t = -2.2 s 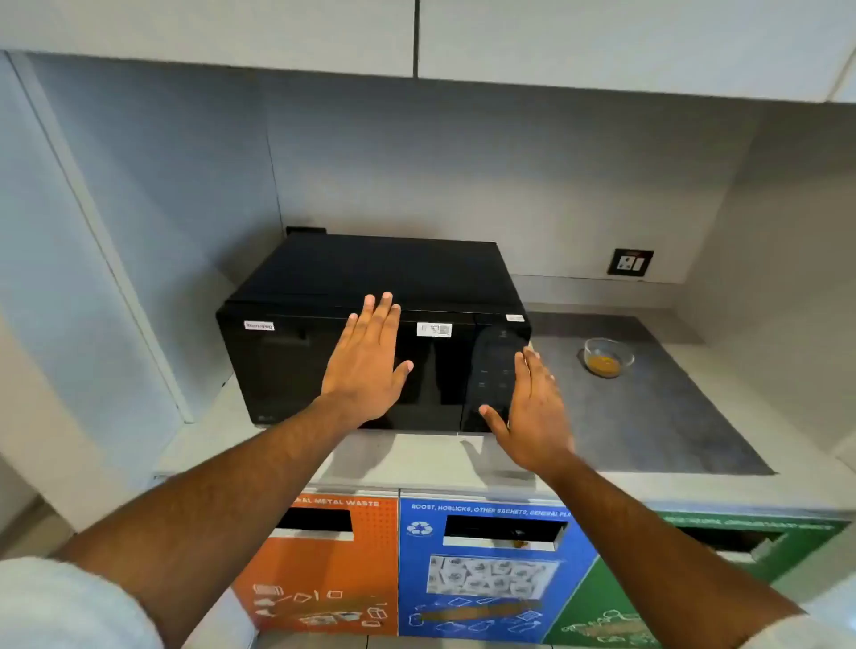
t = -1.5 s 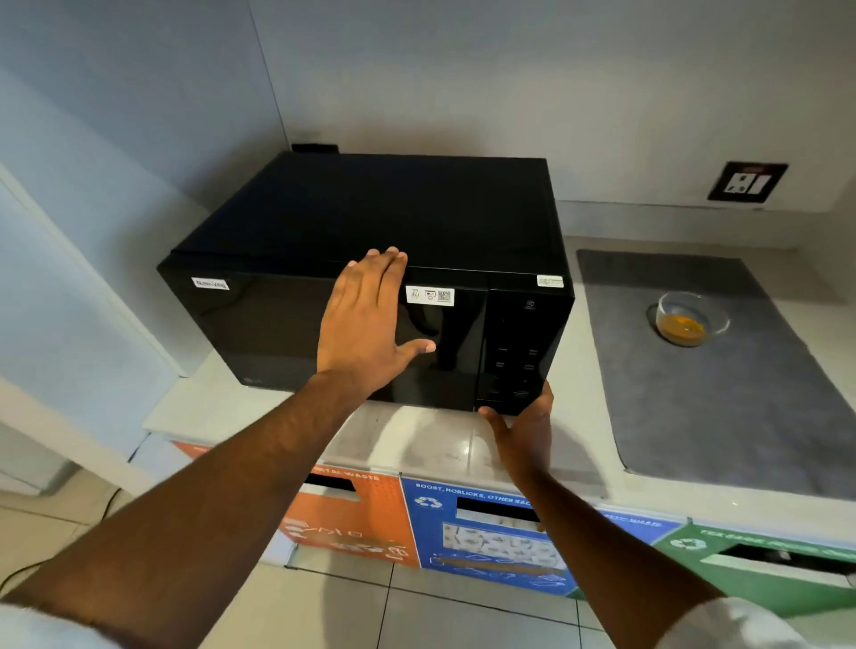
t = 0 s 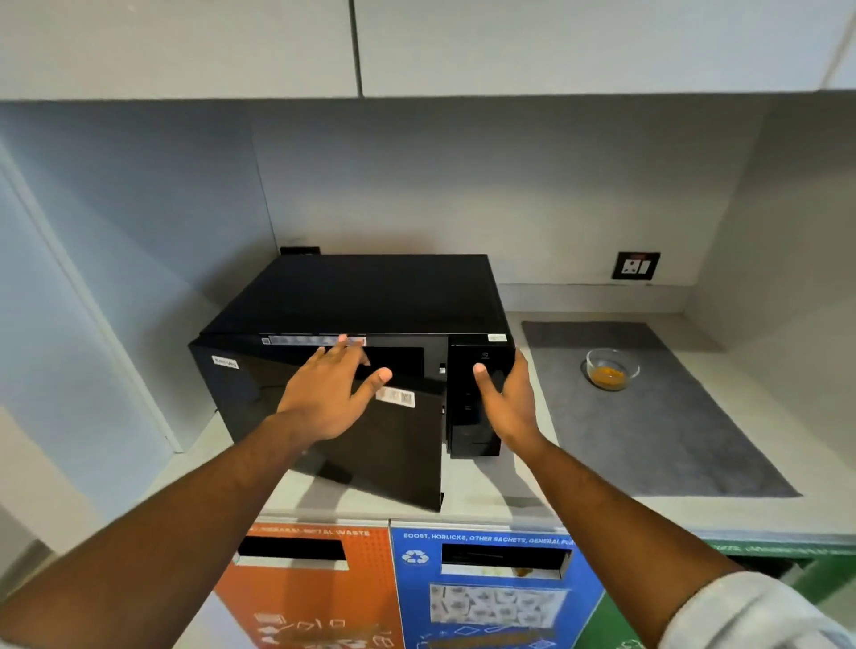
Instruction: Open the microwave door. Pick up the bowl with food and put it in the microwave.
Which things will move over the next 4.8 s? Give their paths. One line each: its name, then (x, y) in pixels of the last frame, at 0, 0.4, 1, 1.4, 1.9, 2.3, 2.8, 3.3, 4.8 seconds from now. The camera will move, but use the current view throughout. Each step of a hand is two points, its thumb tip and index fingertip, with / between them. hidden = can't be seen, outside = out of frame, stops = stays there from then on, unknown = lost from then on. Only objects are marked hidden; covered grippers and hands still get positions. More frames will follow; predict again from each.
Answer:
black microwave door: (334, 422) (323, 463) (208, 533) (139, 548) (121, 546) (131, 504) stops
left hand: (385, 372)/(366, 361) (338, 376)/(290, 358) (266, 439)/(184, 395) (222, 456)/(144, 399) (201, 463)/(132, 397) (252, 432)/(197, 365) (435, 430)/(388, 361) (607, 431)/(555, 369) (592, 354)/(592, 352)
right hand: (476, 367)/(502, 344) (456, 360)/(483, 319) (453, 375)/(480, 327) (451, 379)/(480, 328) (450, 383)/(479, 327) (450, 394)/(480, 338) (526, 419)/(555, 358) (651, 419)/(670, 373) (624, 356)/(615, 355)

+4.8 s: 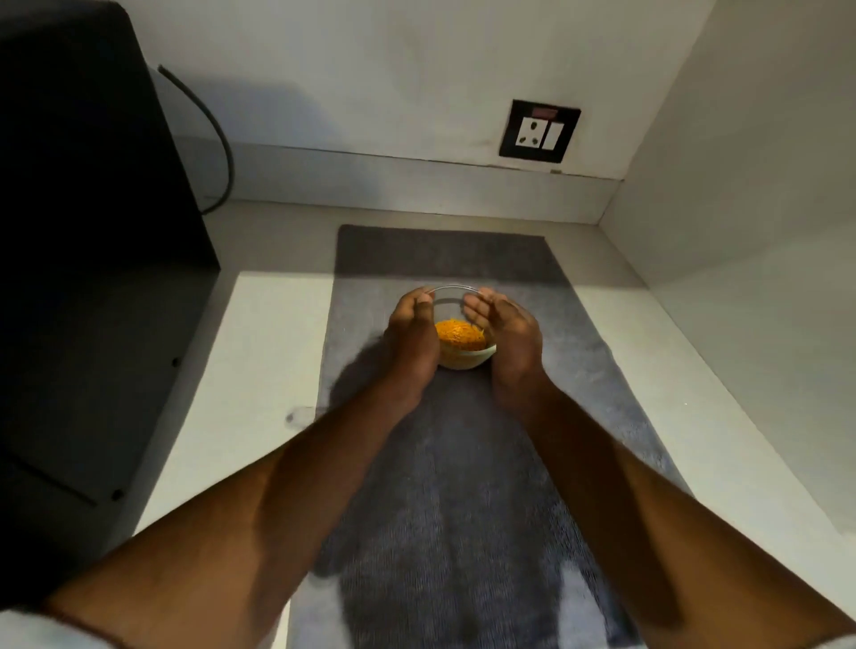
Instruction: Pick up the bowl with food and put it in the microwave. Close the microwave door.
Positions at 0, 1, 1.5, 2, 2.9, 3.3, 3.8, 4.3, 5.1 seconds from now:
small glass bowl with orange food: (460, 329) (452, 610) hidden hidden outside outside outside outside outside
left hand: (428, 298)/(434, 291) (346, 585)/(407, 540) unknown
right hand: (490, 302)/(477, 298) (520, 547)/(485, 502) unknown

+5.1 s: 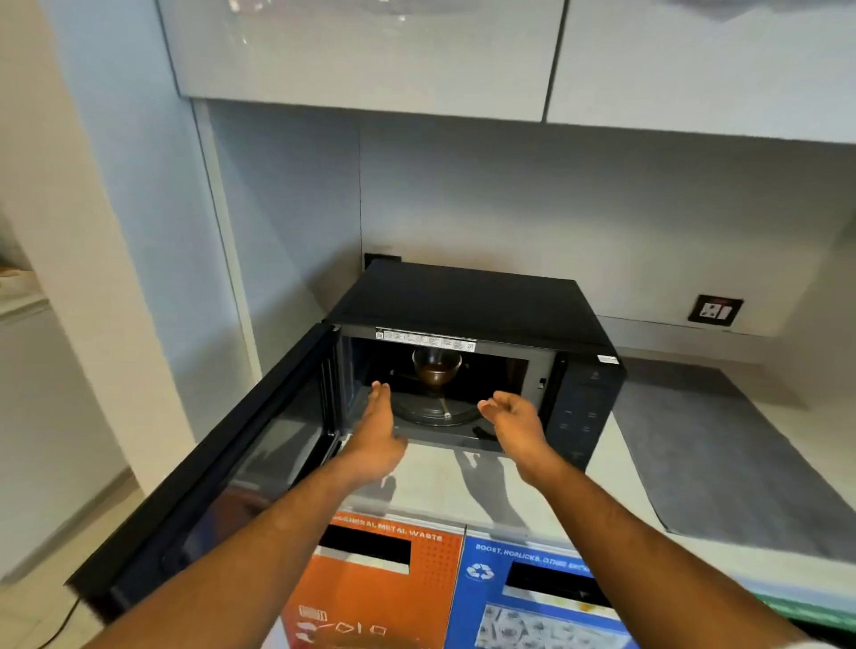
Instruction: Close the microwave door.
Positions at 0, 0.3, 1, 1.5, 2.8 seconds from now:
black microwave door: (234, 475) (234, 475) (228, 481) (306, 483) (402, 408)
left hand: (399, 439)/(385, 384) (329, 439)/(320, 370) (292, 478)/(232, 419) (425, 459)/(369, 413) (529, 373)/(514, 331)
right hand: (482, 407)/(494, 398) (537, 397)/(558, 370) (587, 416)/(602, 356) (590, 419)/(602, 357) (562, 370)/(594, 349)

